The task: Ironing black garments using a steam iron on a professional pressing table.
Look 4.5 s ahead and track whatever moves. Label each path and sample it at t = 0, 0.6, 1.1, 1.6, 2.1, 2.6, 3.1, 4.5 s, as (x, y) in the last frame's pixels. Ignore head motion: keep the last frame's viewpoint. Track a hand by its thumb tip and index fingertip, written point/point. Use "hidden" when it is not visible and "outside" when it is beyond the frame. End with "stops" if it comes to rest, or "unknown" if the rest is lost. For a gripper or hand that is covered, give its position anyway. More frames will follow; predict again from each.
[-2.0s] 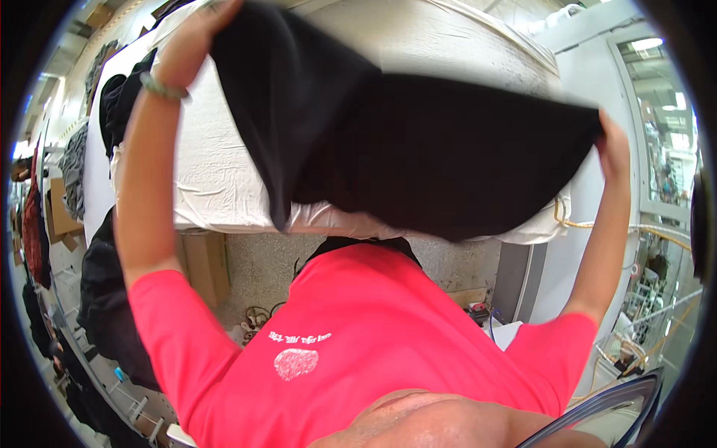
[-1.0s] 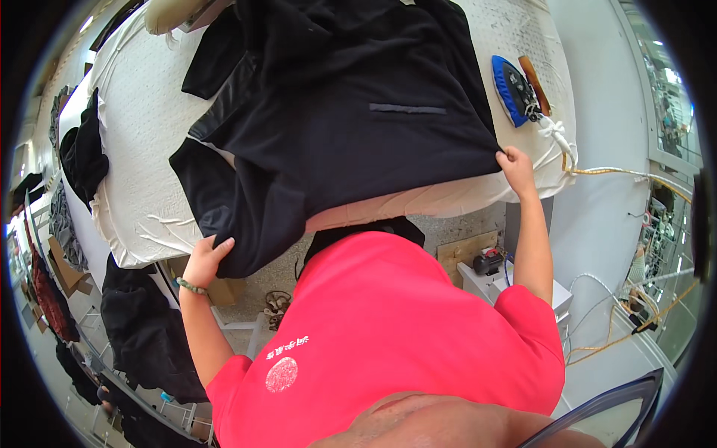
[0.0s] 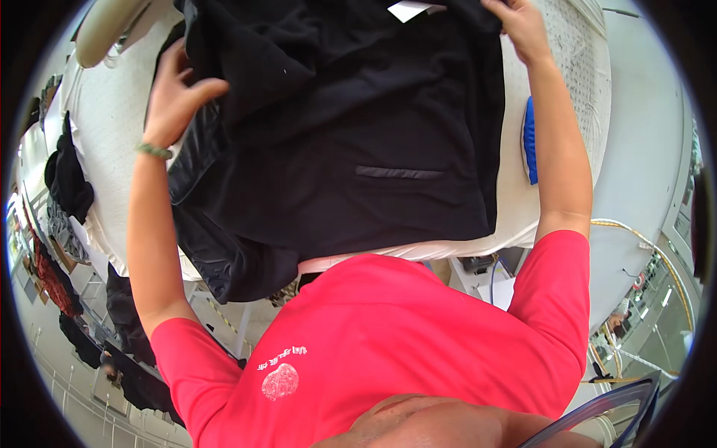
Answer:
black jacket: (336, 129) (310, 112) (313, 105) (314, 108) (304, 100) (323, 117) (343, 147) (320, 143)
left hand: (179, 52)/(166, 34) (142, 77)/(137, 89) (136, 146)/(132, 138) (114, 142)/(102, 137) (267, 195)/(274, 189) (229, 180)/(222, 168) (274, 221)/(257, 209) (144, 157)/(137, 156)
right hand: outside outside (477, 35)/(478, 32) (496, 42)/(497, 42) (471, 123)/(469, 131) (525, 162)/(520, 167) (497, 183)/(495, 192) (452, 117)/(469, 94)

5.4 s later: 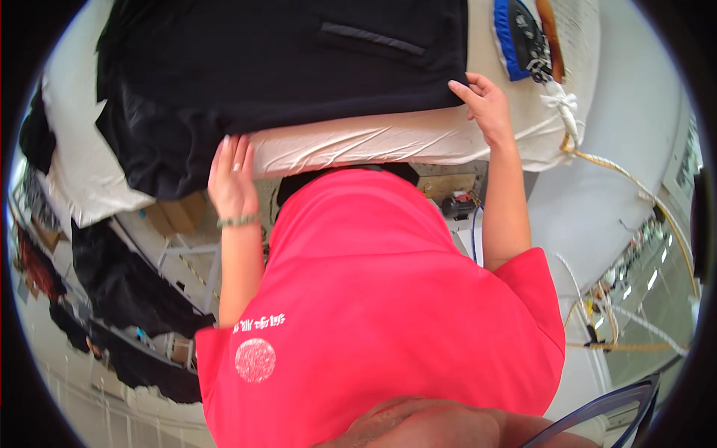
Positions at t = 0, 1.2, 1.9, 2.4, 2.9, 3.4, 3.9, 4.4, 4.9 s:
black jacket: (286, 56) (294, 66) (303, 77) (303, 77) (261, 101) (271, 91) (287, 83) (319, 77) (319, 77)
blue steam iron with wooden handle: (523, 39) (523, 39) (525, 35) (522, 33) (337, 89) (371, 40) (438, 44) (514, 56) (514, 56)
left hand: (223, 142)/(229, 137) (260, 130)/(253, 132) (351, 121)/(326, 83) (340, 127)/(322, 111) (228, 136)/(243, 150) (228, 146)/(243, 167) (235, 151)/(248, 165) (337, 25)/outside (248, 21)/(195, 13)
right hand: (454, 81)/(461, 74) (466, 83)/(477, 76) (530, 47)/(557, 31) (530, 35)/(537, 40) (355, 104)/(349, 73) (376, 35)/(398, 14) (448, 35)/(469, 25) (406, 90)/(419, 43) (434, 48)/(438, 16)

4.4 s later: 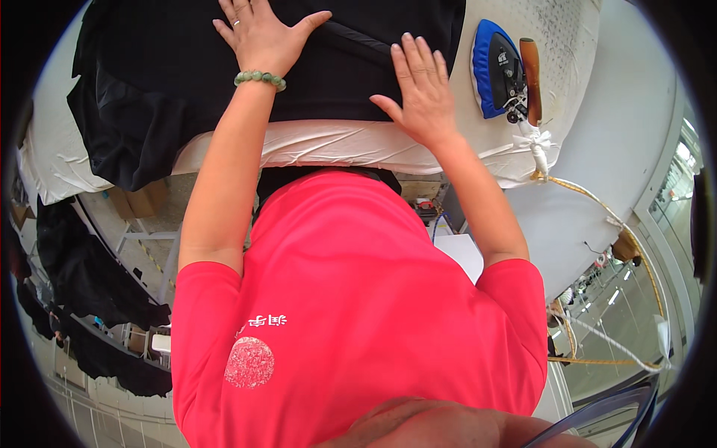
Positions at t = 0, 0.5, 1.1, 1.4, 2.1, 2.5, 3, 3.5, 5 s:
black jacket: (291, 67) (291, 67) outside hidden (257, 13) (265, 11) (260, 19) (257, 27) (267, 21)
blue steam iron with wooden handle: (502, 69) (502, 69) (502, 69) (502, 69) (502, 69) (502, 69) (496, 65) (459, 106) (496, 101)
left hand: (321, 13)/outside outside unknown
right hand: (382, 91)/(405, 43) (420, 50)/(431, 18) unknown

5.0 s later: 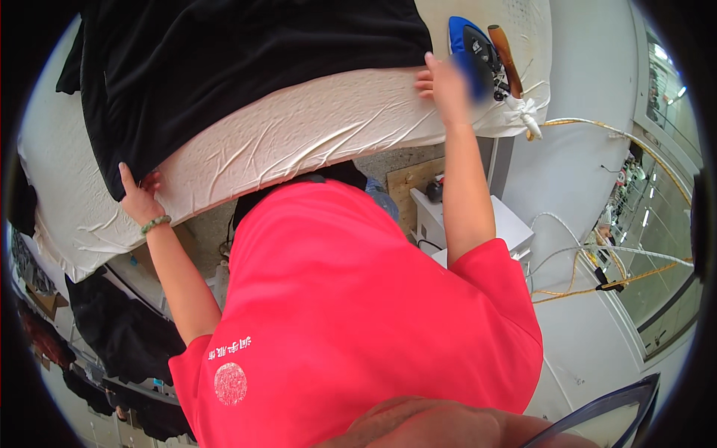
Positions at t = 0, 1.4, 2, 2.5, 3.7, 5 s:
black jacket: (252, 50) (242, 12) (254, 50) (240, 68) hidden (281, 48)
right hand: (427, 57)/(427, 63) (420, 55)/(431, 72) outside (392, 123)/(401, 125) unknown

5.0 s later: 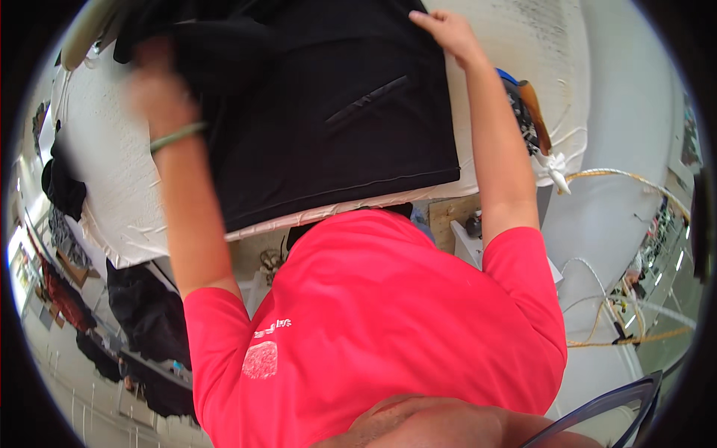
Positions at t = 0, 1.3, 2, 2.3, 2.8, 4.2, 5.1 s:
black jacket: (319, 101) (312, 112) (320, 128) stops
blue steam iron with wooden handle: (522, 112) (522, 112) (522, 112) (522, 112) (522, 112) (277, 71) (367, 107)
left hand: (170, 75)/(169, 65) (235, 74)/(235, 61) (363, 84)/(367, 46) (249, 98)/(228, 67) (428, 76)/(427, 40) (317, 198)/(315, 191) (309, 176)/(305, 168)
right hand: (413, 17)/(423, 30) (428, 38)/(431, 33) (382, 58)/(383, 25) (388, 54)/(398, 16) (434, 159)/(455, 133) (258, 59)/(274, 39) (388, 116)/(370, 93)

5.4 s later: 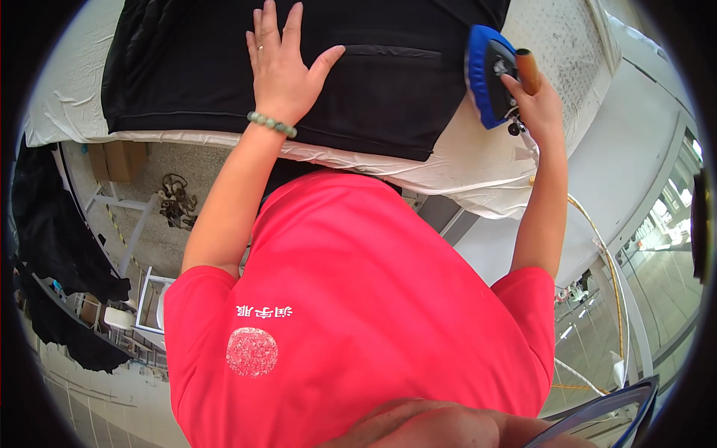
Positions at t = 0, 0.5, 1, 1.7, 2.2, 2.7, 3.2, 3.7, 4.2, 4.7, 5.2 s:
black jacket: (314, 67) (314, 67) (314, 67) (314, 67) (285, 50) outside (286, 20) (294, 22) (294, 22) (294, 22) (281, 3)
blue steam iron with wooden handle: (497, 74) (521, 96) (521, 96) (521, 96) (521, 96) (521, 96) (521, 96) (521, 96) (516, 94) (450, 109) (234, 67)
left hand: (342, 46)/(310, 4) (342, 42)/outside (337, 41)/outside (334, 42)/(280, 2) (101, 89)/(95, 98) unknown
right hand: (505, 76)/(521, 68) (443, 54)/(451, 56) (428, 51)/(440, 59) (432, 50)/(435, 57) (434, 120)/(432, 139) (529, 47)/(539, 59) (462, 75)/(474, 86) (386, 114)/(417, 83) (527, 101)/(554, 99) (463, 115)/(480, 104) (222, 78)/(241, 53)

